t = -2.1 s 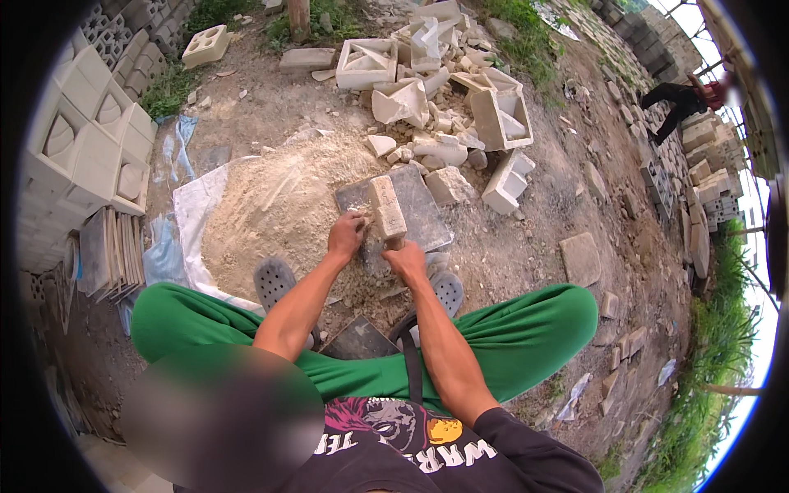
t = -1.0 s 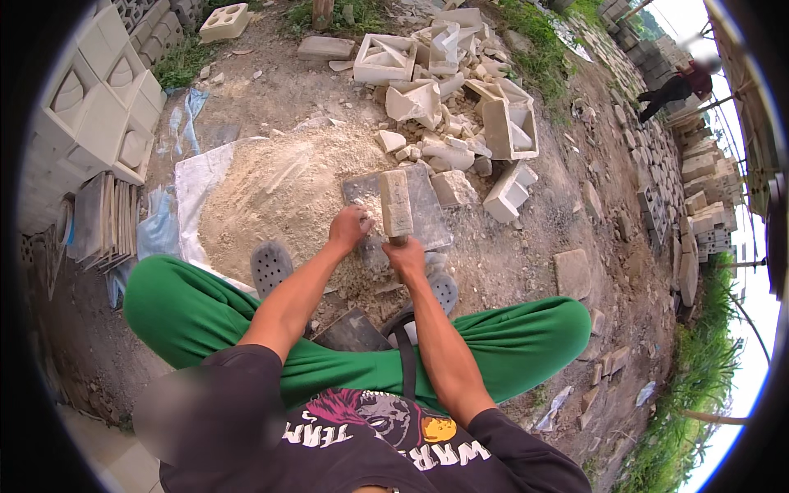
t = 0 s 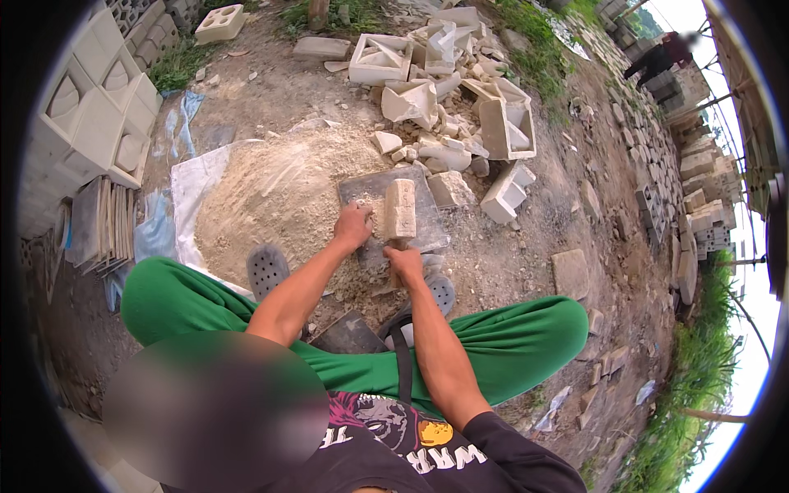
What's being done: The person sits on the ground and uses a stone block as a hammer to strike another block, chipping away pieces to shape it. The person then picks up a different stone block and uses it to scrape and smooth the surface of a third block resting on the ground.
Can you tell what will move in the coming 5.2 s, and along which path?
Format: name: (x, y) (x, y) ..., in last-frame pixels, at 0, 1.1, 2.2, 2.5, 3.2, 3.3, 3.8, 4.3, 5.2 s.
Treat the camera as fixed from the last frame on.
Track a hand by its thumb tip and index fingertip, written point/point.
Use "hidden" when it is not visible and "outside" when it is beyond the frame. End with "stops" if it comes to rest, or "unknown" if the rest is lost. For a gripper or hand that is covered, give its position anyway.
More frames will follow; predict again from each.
beige block-headed mallet: (401, 212) (382, 212) (384, 209) (389, 197) (390, 211) (396, 206) (385, 213) (384, 210) (405, 200)
right hand: (388, 251)/(394, 255) (378, 251)/(387, 250) (373, 249)/(380, 252) (375, 238)/(385, 236) (381, 250)/(388, 251) (384, 246)/(390, 251) (380, 253)/(389, 254) (381, 252)/(388, 253) (391, 244)/(397, 245)

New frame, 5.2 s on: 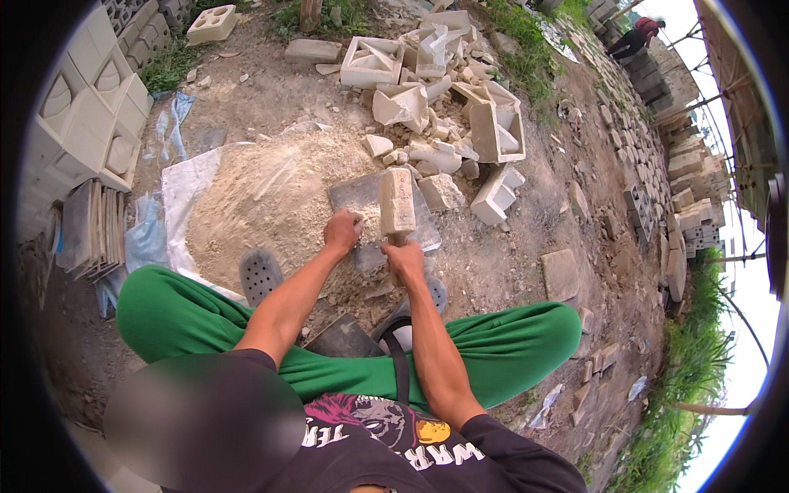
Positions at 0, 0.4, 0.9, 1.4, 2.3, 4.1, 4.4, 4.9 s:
beige block-headed mallet: (397, 203) (375, 217) (388, 204) (397, 202) (390, 204) (401, 182) (371, 215) (389, 200)
left hand: (361, 222)/(360, 220) (348, 215)/(347, 210) (354, 225)/(352, 217) (363, 222)/(363, 217) (355, 228)/(351, 218) (346, 216)/(345, 211) (354, 222)/(353, 213) (357, 219)/(356, 214)
right hand: (383, 247)/(389, 248) (371, 253)/(379, 253) (376, 240)/(383, 241) (383, 246)/(390, 249) (376, 241)/(384, 240) (383, 227)/(389, 233) (376, 258)/(384, 258) (372, 239)/(381, 239)

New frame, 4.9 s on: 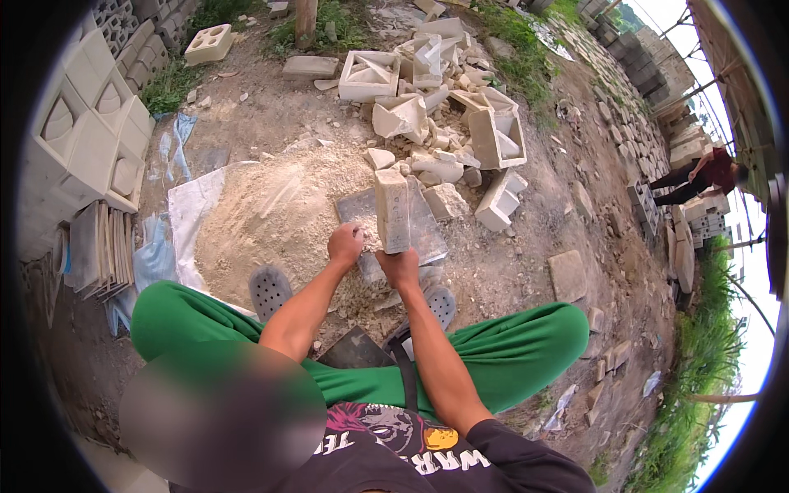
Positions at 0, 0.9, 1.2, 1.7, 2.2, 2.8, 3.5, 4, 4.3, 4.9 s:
beige block-headed mallet: (392, 213) (386, 218) (403, 195) (406, 202) (385, 223) (415, 218) (398, 213) (424, 226) (434, 229) (425, 235)
left hand: (361, 233)/(360, 228) (349, 234)/(348, 231) (360, 241)/(359, 234) (354, 258)/(347, 253) (355, 257)/(348, 249) (374, 230)/(371, 227) (358, 254)/(353, 248) (383, 259)/(380, 255) (391, 255)/(388, 252) (382, 232)/(382, 230)
right hand: (377, 252)/(386, 252) (377, 261)/(384, 261) (383, 241)/(390, 240) (389, 247)/(394, 251) (375, 265)/(386, 267) (395, 256)/(401, 265) (380, 258)/(387, 258) (404, 263)/(409, 270) (414, 263)/(416, 272) (404, 268)/(407, 273)

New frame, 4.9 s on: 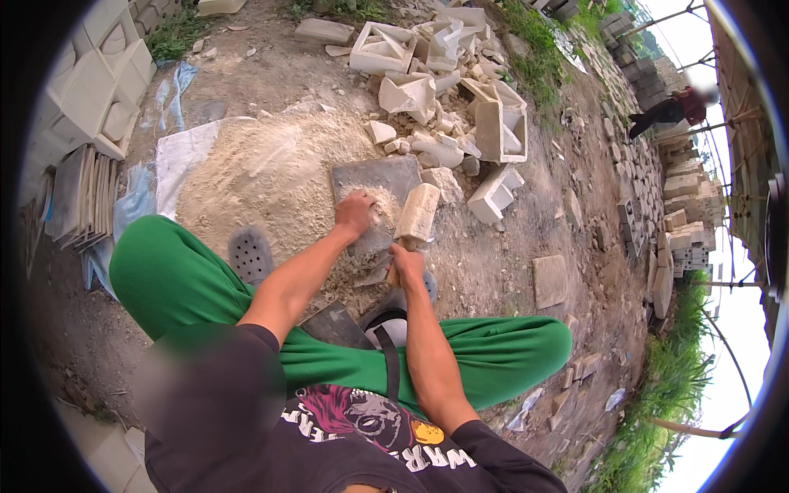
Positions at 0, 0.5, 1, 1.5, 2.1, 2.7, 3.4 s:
beige block-headed mallet: (417, 216) (397, 196) (383, 202) (431, 223) (393, 187) (395, 194) (447, 189)
left hand: (373, 207)/(373, 205) (353, 199)/(353, 191) (352, 197)/(352, 185) (367, 205)/(373, 203) (348, 198)/(351, 193) (341, 223)/(334, 224) (352, 216)/(352, 233)
right hand: (390, 247)/(392, 252) (377, 233)/(381, 238) (372, 242)/(380, 244) (404, 251)/(407, 258) (372, 230)/(378, 236) (378, 235)/(385, 244) (416, 221)/(415, 228)

